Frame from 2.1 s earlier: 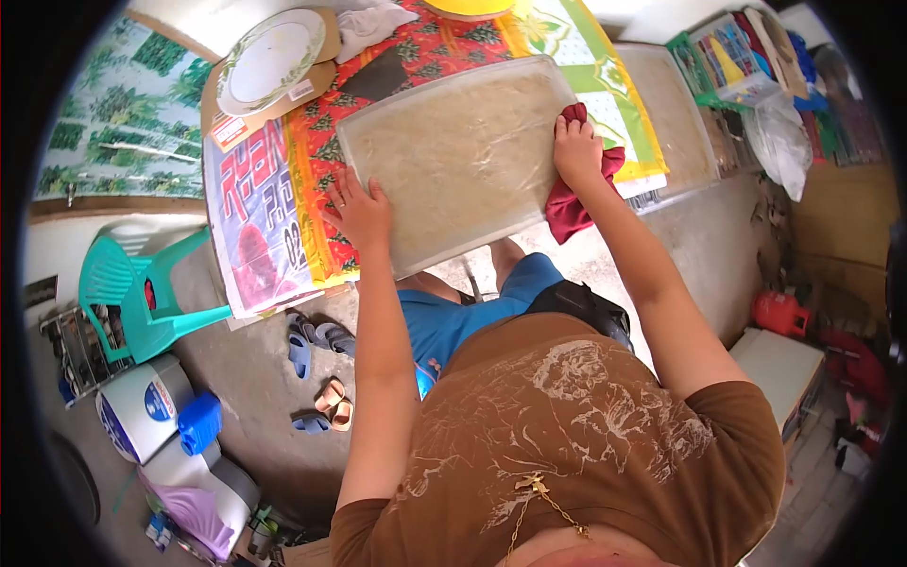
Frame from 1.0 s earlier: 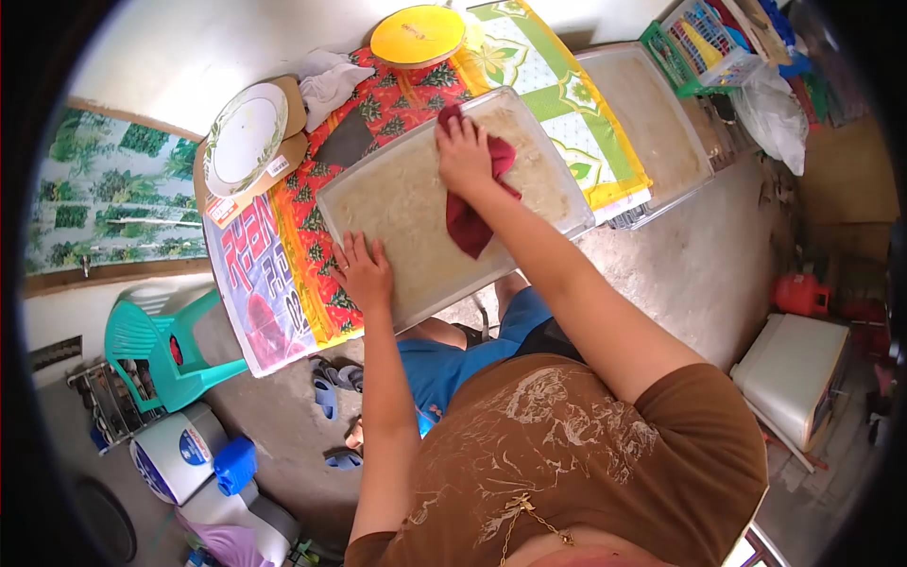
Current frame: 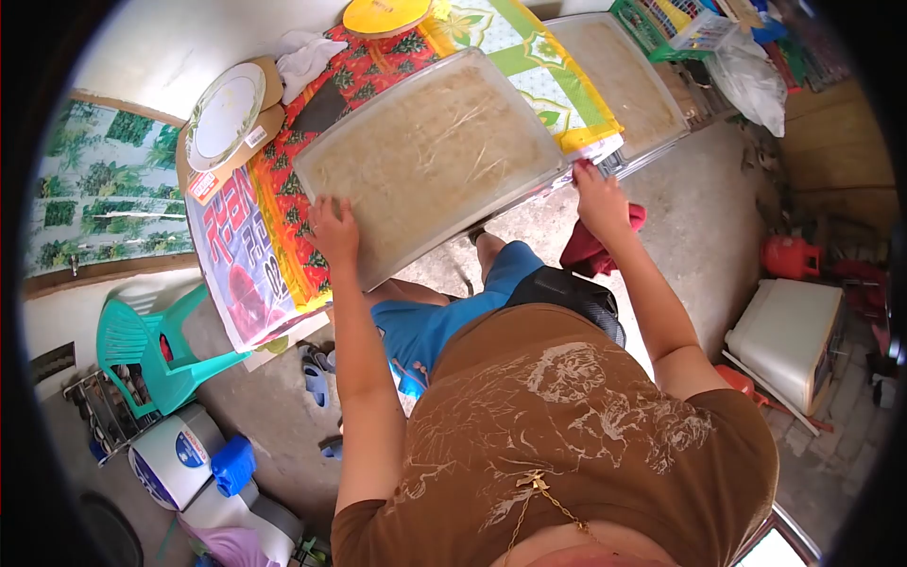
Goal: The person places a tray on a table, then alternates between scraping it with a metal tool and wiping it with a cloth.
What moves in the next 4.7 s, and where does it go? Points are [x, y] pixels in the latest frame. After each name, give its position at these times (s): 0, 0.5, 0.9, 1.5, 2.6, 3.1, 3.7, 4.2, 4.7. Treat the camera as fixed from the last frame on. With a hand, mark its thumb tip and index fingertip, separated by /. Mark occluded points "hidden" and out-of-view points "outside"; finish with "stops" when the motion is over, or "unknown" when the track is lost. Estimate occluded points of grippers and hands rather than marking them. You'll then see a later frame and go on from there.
dark red cloth: [598, 241] [526, 163] [428, 221] [608, 197] [513, 186] [378, 187] [527, 145] [574, 150] [518, 106]
left hand: [344, 202]/[325, 197] [359, 277]/[347, 264] [357, 278]/[345, 263] [353, 282]/[340, 267] [352, 282]/[345, 266] [351, 287]/[344, 268] [351, 287]/[341, 267] [328, 259]/[318, 251] [328, 125]/[306, 97]
right hand: [583, 192]/[576, 165] [492, 131]/[506, 100] [405, 258]/[380, 250] [581, 198]/[567, 173] [483, 153]/[469, 134] [340, 183]/[322, 172] [519, 113]/[512, 87] [562, 132]/[554, 112] [482, 117]/[482, 92]

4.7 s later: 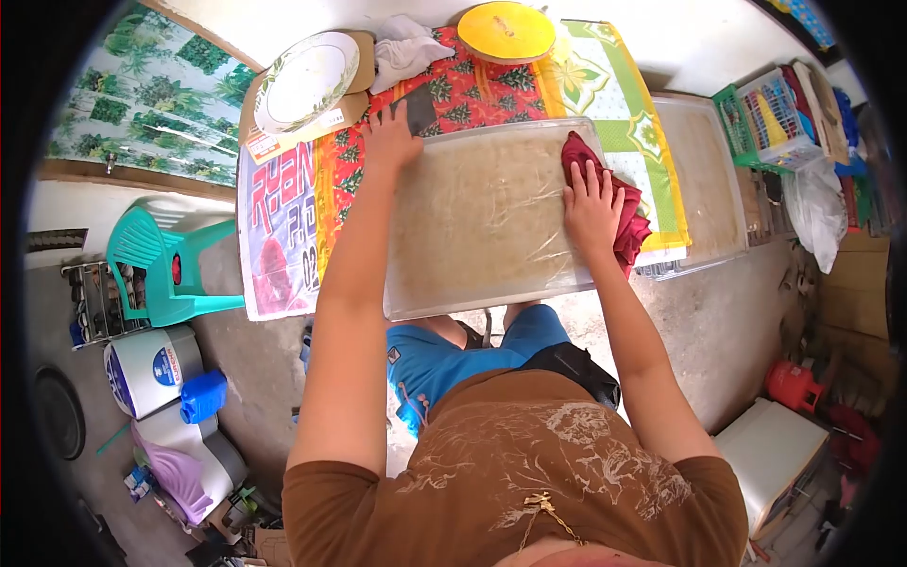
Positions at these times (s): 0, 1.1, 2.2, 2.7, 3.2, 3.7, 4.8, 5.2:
dark metal scraper: [412, 111] [438, 171] [471, 173] [475, 170] [533, 143] [512, 119] [470, 141] [434, 134]
left hand: [411, 136]/[397, 98] [418, 150]/[400, 154] [459, 150]/[443, 149] [450, 179]/[455, 179] [405, 210]/[390, 204] [383, 222]/[364, 207] [382, 221]/[365, 207] [373, 221]/[366, 209]
right hand: [567, 190]/[576, 163] [565, 189]/[575, 162] [563, 189]/[574, 164] [530, 170]/[528, 177] [534, 147]/[560, 123] [497, 121]/[510, 87] [459, 167]/[454, 125] [417, 162]/[420, 121]

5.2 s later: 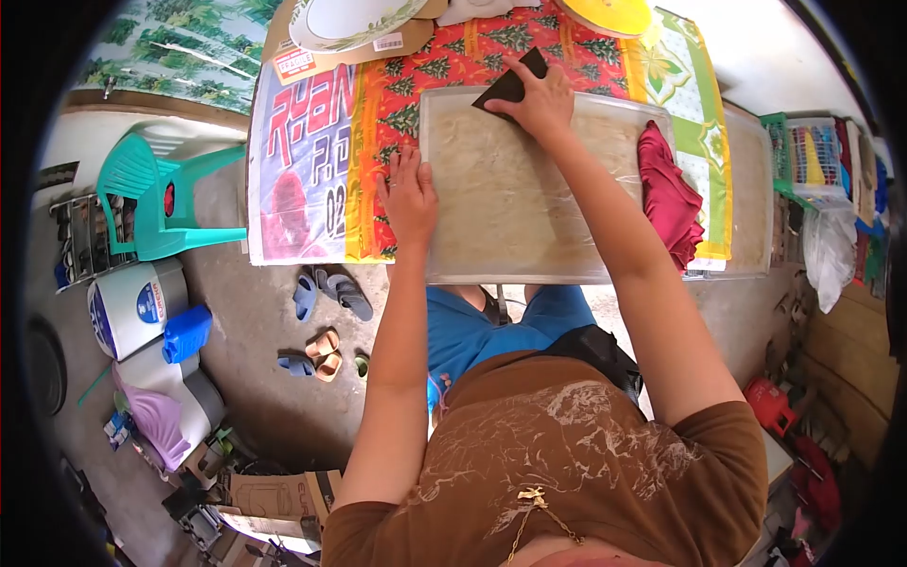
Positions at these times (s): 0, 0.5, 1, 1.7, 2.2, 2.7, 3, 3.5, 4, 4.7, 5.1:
dark red cloth: [669, 196] [669, 196] [669, 196] [669, 196] [669, 196] [669, 196] [669, 196] [669, 196] [669, 196] [669, 196] [716, 200]
dark metal scraper: [510, 84] [479, 94] [497, 152] [491, 194] [482, 130] [464, 158] [456, 177] [554, 181] [560, 200] [633, 175] [676, 139]
left hand: [426, 168]/[416, 152] [424, 166]/[418, 152] [423, 167]/[417, 153] [424, 165]/[417, 151] [422, 224]/[419, 197] [420, 224]/[419, 196] [421, 224]/[419, 197] [421, 224]/[419, 195] [419, 221]/[418, 193] [428, 204]/[412, 201] [423, 203]/[412, 204]
right hand: [488, 110]/[501, 66] [468, 120]/[475, 75] [485, 183]/[487, 133] [480, 221]/[483, 169] [467, 157]/[479, 109] [455, 190]/[452, 138] [451, 212]/[437, 161] [528, 211]/[543, 164] [540, 224]/[558, 178] [610, 188]/[644, 151] [651, 143]/[689, 118]

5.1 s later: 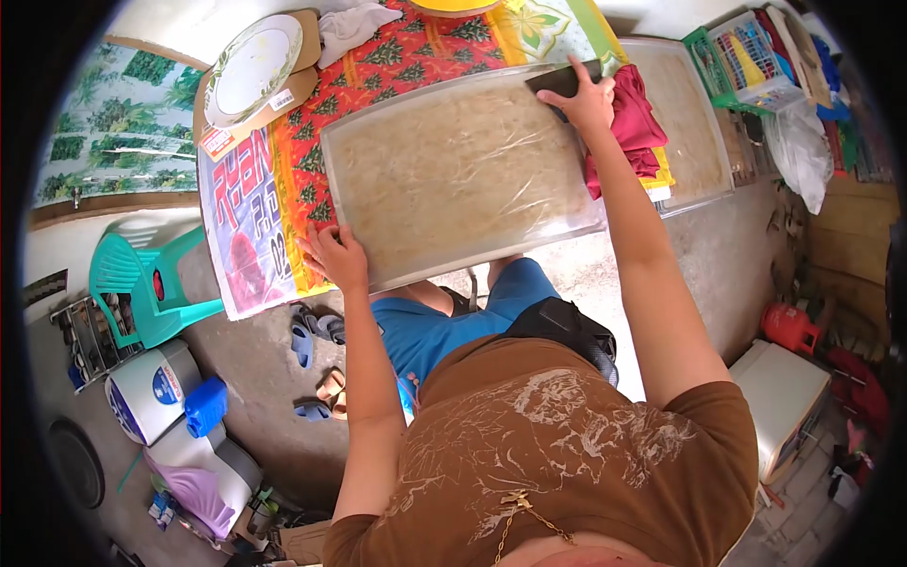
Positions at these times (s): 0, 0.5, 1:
dark metal scraper: [563, 84] [489, 158] [497, 163]
right hand: [538, 98]/[571, 58] [482, 183]/[497, 130] [478, 194]/[503, 140]

